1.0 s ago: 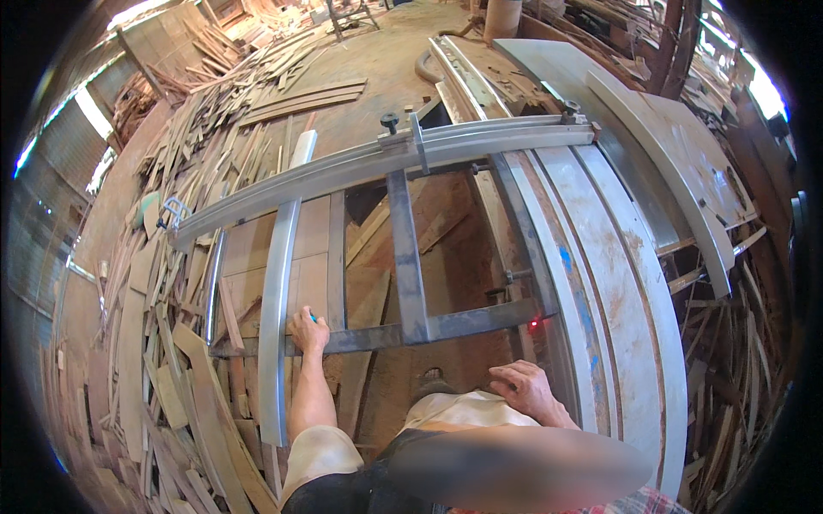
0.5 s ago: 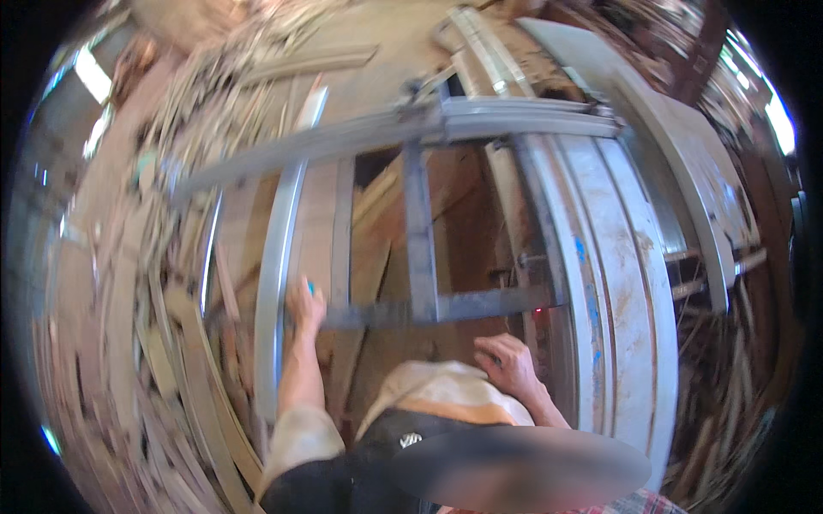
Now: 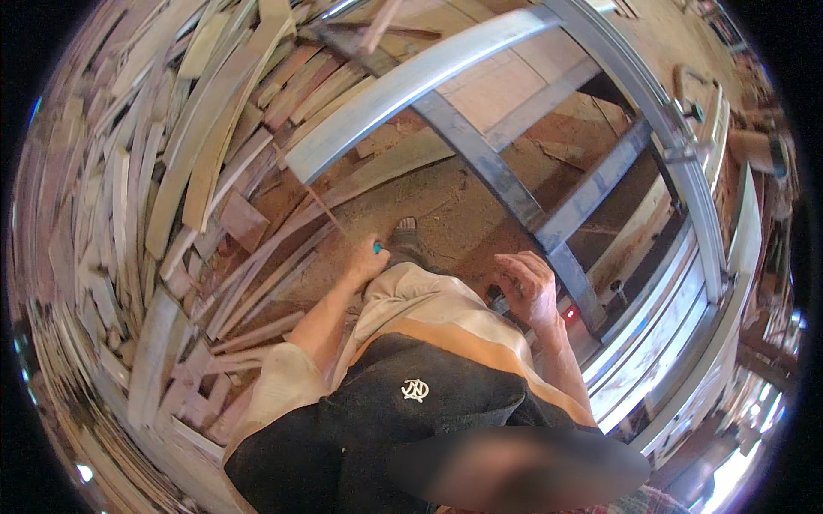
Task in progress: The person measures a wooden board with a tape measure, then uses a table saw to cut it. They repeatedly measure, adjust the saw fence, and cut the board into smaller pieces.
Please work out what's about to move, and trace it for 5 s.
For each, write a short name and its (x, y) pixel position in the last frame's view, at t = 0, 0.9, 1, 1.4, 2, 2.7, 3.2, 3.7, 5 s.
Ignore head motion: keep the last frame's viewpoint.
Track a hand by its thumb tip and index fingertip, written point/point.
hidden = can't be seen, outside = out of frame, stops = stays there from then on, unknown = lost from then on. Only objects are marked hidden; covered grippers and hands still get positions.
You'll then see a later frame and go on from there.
teal tape measure: (377, 247) (338, 333) (327, 326) (275, 297) (250, 242) (183, 167) (256, 14) outside outside
left hand: (384, 250)/(378, 238) (336, 313)/(335, 316) (325, 303)/(325, 305) (273, 278)/(277, 281) (253, 233)/(255, 232) (196, 146)/(196, 146) (258, 12)/(262, 14) outside outside
right hand: (497, 276)/(500, 259) (279, 404)/(265, 391) (186, 414)/(189, 406) (103, 360)/(107, 345) (225, 143)/(226, 137) outside outside outside outside

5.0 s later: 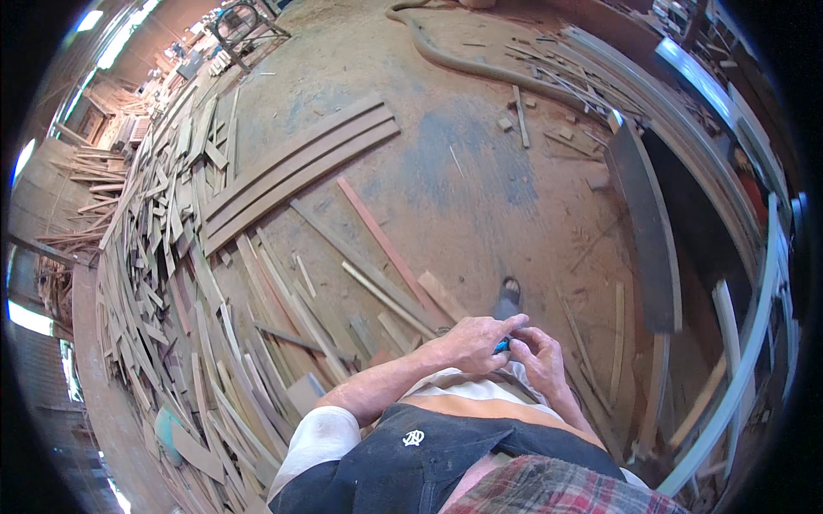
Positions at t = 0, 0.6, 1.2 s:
teal tape measure: (502, 346) (402, 136) (379, 26)
left hand: (509, 356)/(522, 314) (408, 166)/(410, 172) (384, 31)/(385, 35)
right hand: (514, 340)/(513, 331) (507, 41)/(507, 43) outside

